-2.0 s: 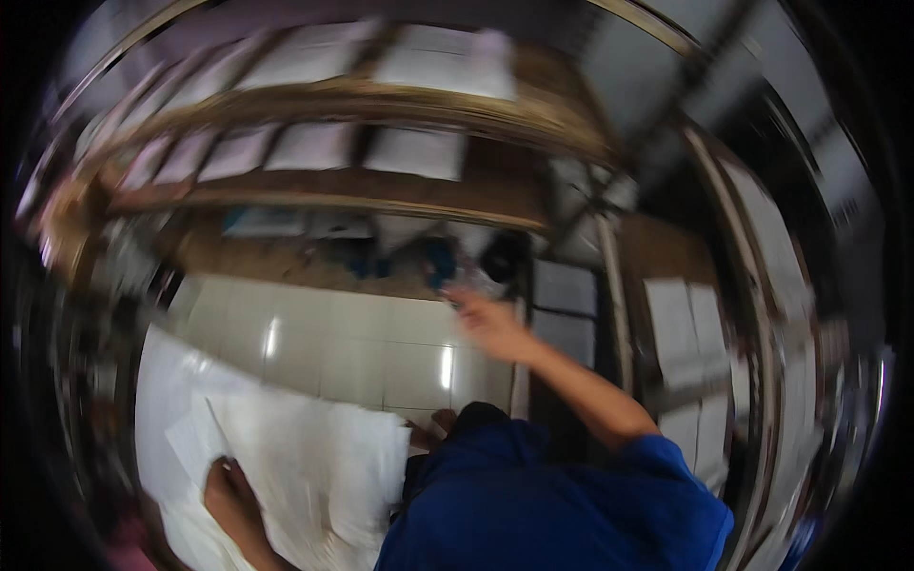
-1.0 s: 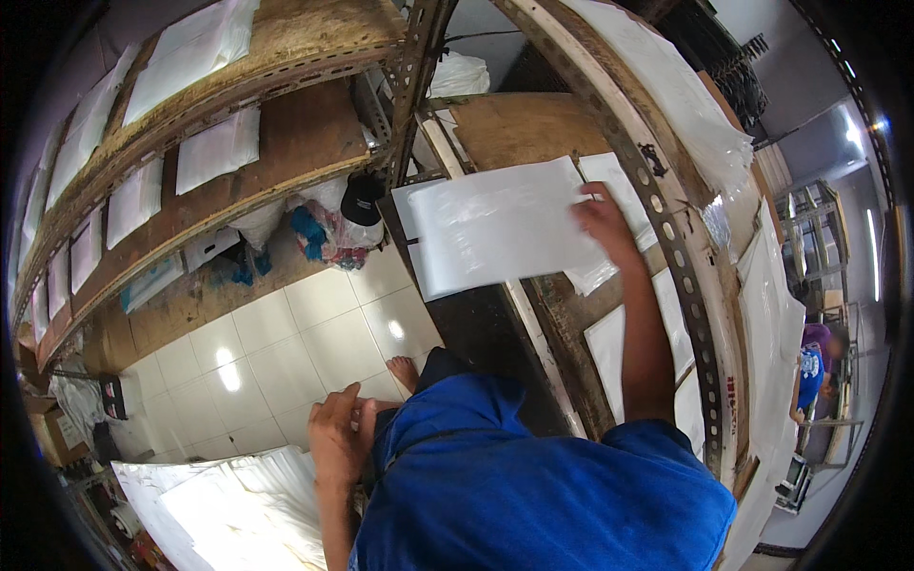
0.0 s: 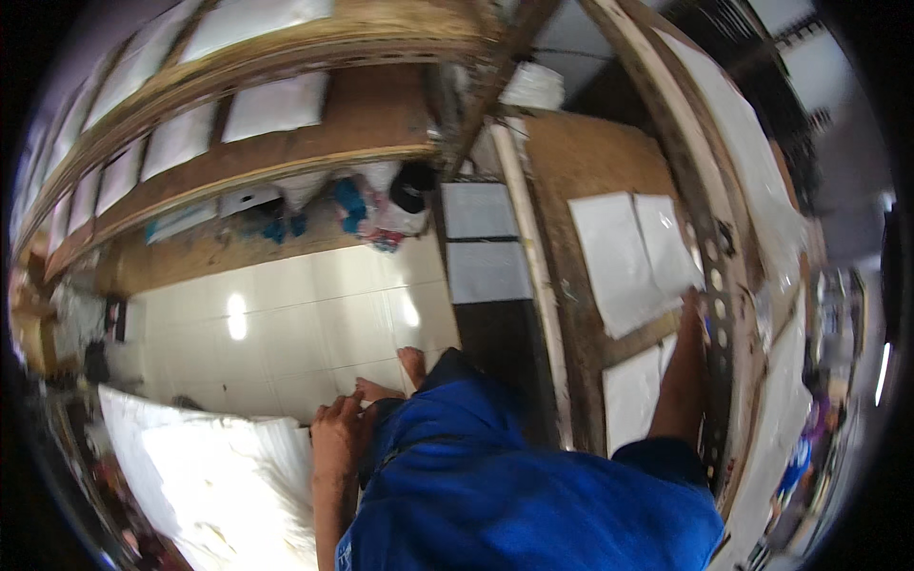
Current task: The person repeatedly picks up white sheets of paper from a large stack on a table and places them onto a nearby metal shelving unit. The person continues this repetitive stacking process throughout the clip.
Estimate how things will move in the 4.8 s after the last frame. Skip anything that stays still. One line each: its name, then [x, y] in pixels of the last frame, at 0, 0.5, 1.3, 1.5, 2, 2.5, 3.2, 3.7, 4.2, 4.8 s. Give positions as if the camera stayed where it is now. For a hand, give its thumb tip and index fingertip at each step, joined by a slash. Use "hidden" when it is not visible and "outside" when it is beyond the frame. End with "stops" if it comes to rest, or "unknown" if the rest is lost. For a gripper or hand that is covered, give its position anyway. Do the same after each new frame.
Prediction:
white printed sheet: hidden hidden hidden outside [190, 550] [175, 511] [228, 366] [509, 244] [600, 259] [615, 254]
left hand: [370, 410]/[360, 397] [363, 418]/[356, 405] outside/[229, 565] outside [188, 510]/[190, 517] [196, 517]/[189, 519] [265, 404]/[259, 405] [377, 379]/[368, 364] [378, 367]/[371, 355] [331, 338]/[324, 326]
right hand: [687, 284]/[690, 283] [576, 168]/[574, 159] [362, 303]/[367, 302] [362, 303]/[366, 299] [405, 330]/[414, 326] [416, 348]/[428, 338] [274, 398]/[261, 372] [582, 271]/[591, 260] [640, 302]/[638, 309] [651, 259]/[662, 258]

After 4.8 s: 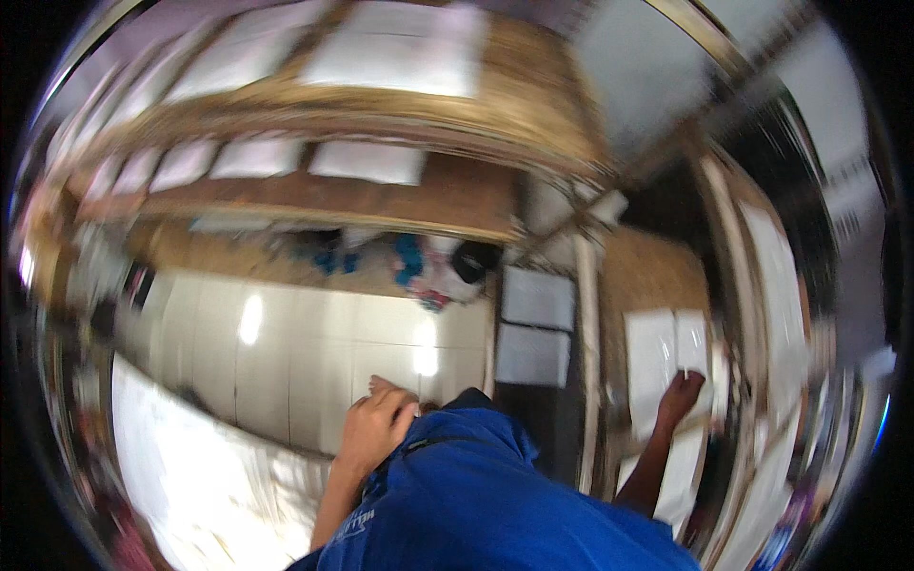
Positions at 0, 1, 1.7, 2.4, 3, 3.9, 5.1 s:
white printed sheet: hidden outside [172, 554] [96, 375] [171, 240] [296, 91] hidden
left hand: [414, 407]/[408, 395] [218, 471]/[212, 468] [199, 560]/[203, 561] [157, 388]/[154, 385] [228, 314]/[225, 314] [287, 355]/[292, 357] [158, 387]/[161, 391]
right hand: [680, 373]/[689, 372] [315, 317]/[317, 308] [335, 256]/[339, 247] [152, 344]/[148, 338] [225, 193]/[223, 186] [341, 73]/[348, 79] [245, 322]/[250, 322]

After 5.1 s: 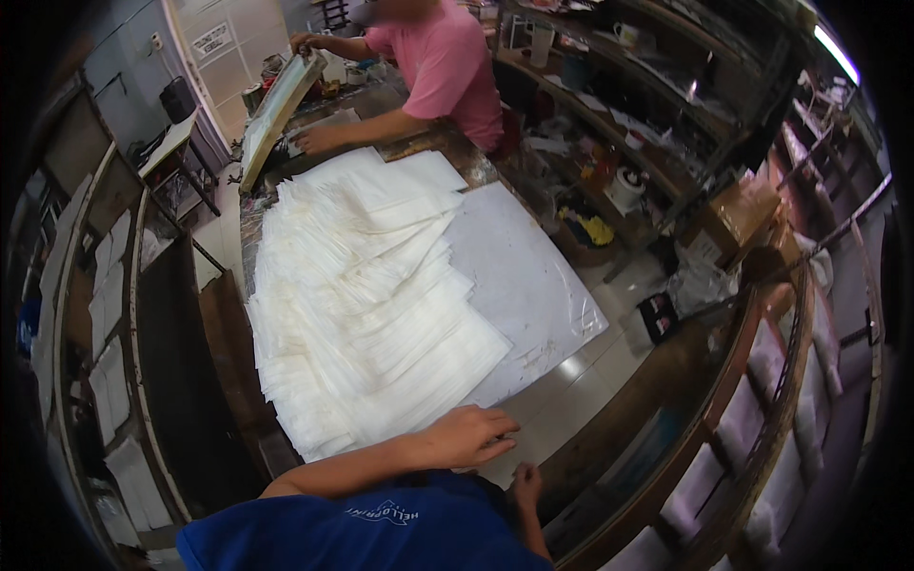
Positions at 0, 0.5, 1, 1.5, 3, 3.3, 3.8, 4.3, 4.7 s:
white printed sheet: [423, 177] [423, 177] [423, 177] [418, 194] [584, 499] [642, 529] [627, 569] stops
left hand: [512, 446]/[512, 433] [458, 382]/[459, 368] [454, 295]/[448, 280] [400, 235]/[397, 236] [541, 513]/[540, 500] [516, 487]/[522, 477] [498, 482]/[501, 473] [496, 479]/[497, 470] [477, 363]/[474, 352]
right hand: [521, 467]/[518, 467] [543, 491]/[545, 498] [526, 487]/[529, 489] [520, 516]/[521, 518] [591, 520]/[597, 513] outside outside outside [593, 496]/[598, 491]

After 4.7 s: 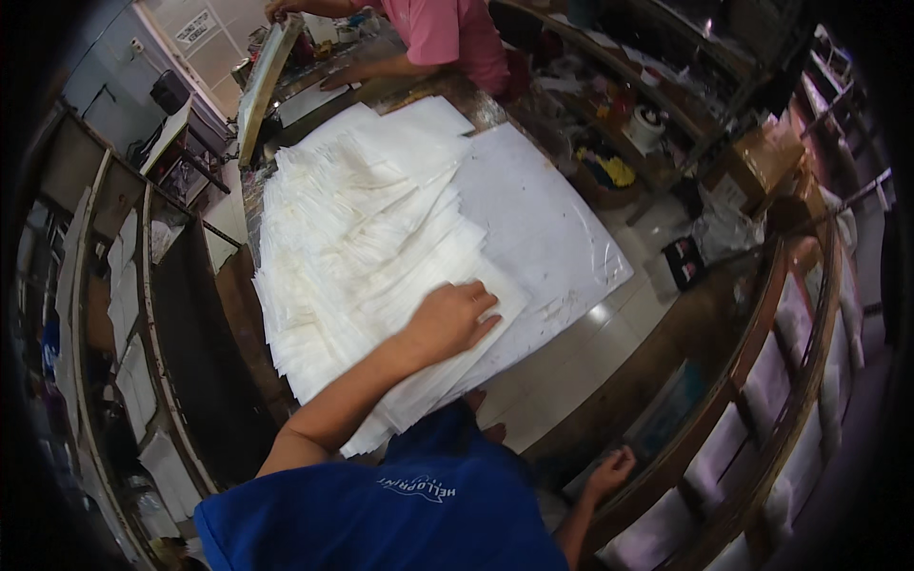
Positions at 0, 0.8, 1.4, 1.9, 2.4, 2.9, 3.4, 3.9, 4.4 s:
white printed sheet: [426, 126] [484, 157] [565, 474] outside outside outside hidden hidden hidden
white printed sheet: hidden hidden hidden hidden hidden hidden [444, 182] [440, 130] [554, 267]
left hand: [494, 318]/[490, 306] [464, 183]/[459, 183] [523, 500]/[525, 498] [465, 527]/[471, 522] [432, 498]/[435, 492] [437, 501]/[438, 495] [493, 417]/[499, 401] [448, 168]/[448, 167] [524, 304]/[520, 300]
right hand: [620, 455]/[625, 450] [561, 433]/[565, 429] [544, 493]/[545, 489] outside outside outside [559, 552]/[567, 546] [544, 497]/[545, 493] [539, 451]/[542, 442]

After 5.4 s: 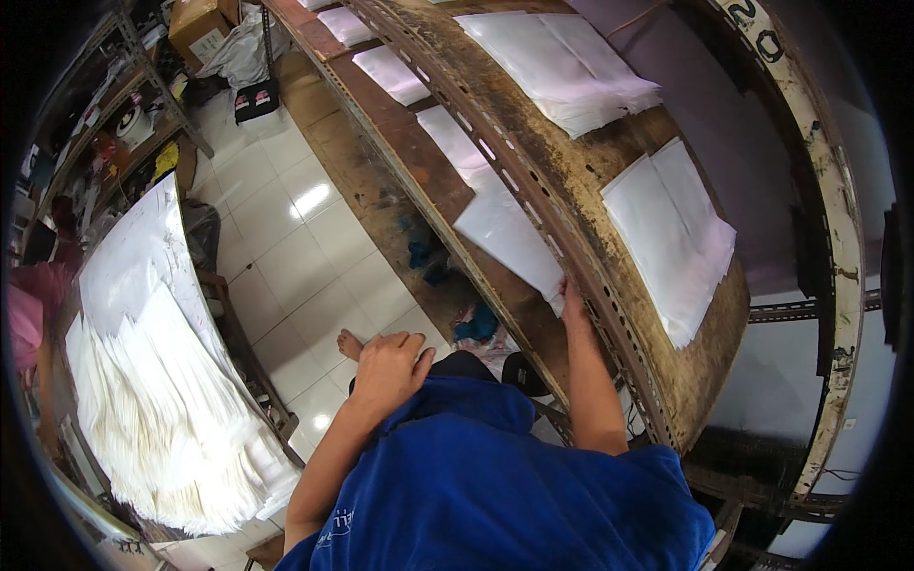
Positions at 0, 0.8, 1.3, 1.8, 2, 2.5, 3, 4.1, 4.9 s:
white printed sheet: [510, 240] [537, 259] [551, 257] stops
white printed sheet: hidden hidden [73, 374] [73, 374] [74, 362] [90, 318] [391, 432] outside hidden
left hand: [431, 353]/[418, 350] [399, 374]/[389, 371] [373, 376]/[361, 378] [106, 358]/[103, 360] [98, 354]/[97, 352] [104, 329]/[105, 333] [324, 414]/[320, 409] [443, 524]/[443, 520] [192, 451]/[179, 437]
right hand: [565, 275]/[564, 277] [581, 274]/[589, 274] [584, 277]/[588, 271] [545, 297]/[544, 290] [480, 362]/[484, 352] [410, 365]/[407, 353] [327, 400]/[347, 396] outside unknown

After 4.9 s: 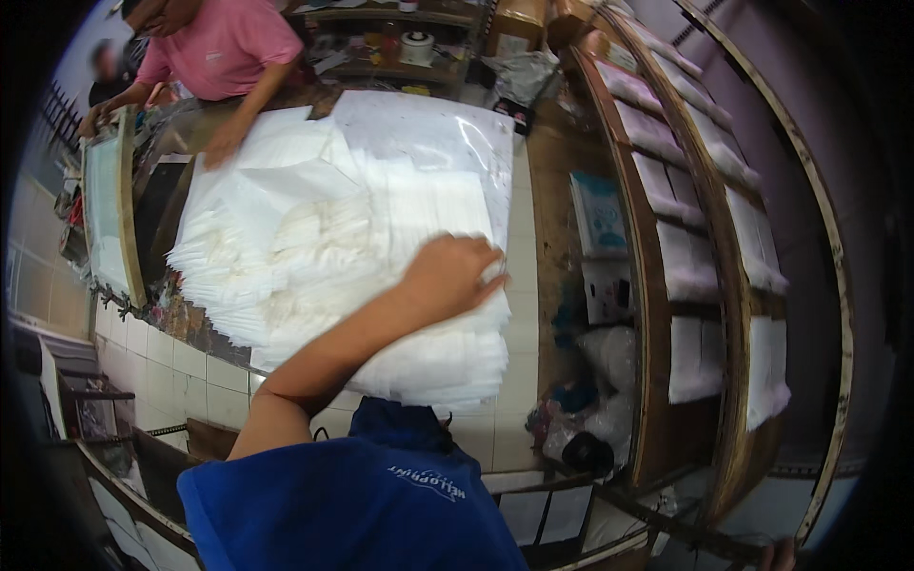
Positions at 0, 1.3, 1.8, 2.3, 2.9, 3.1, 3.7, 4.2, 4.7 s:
white printed sheet: [290, 143] [520, 274] [749, 564] hidden outside stops
left hand: [500, 281]/[493, 263] [523, 359]/[553, 348] [553, 445]/[582, 441] [533, 460]/[550, 456] [525, 462]/[534, 455] [530, 474]/[528, 463] [452, 405]/[452, 390] [491, 430]/[500, 416] [491, 438]/[508, 431]

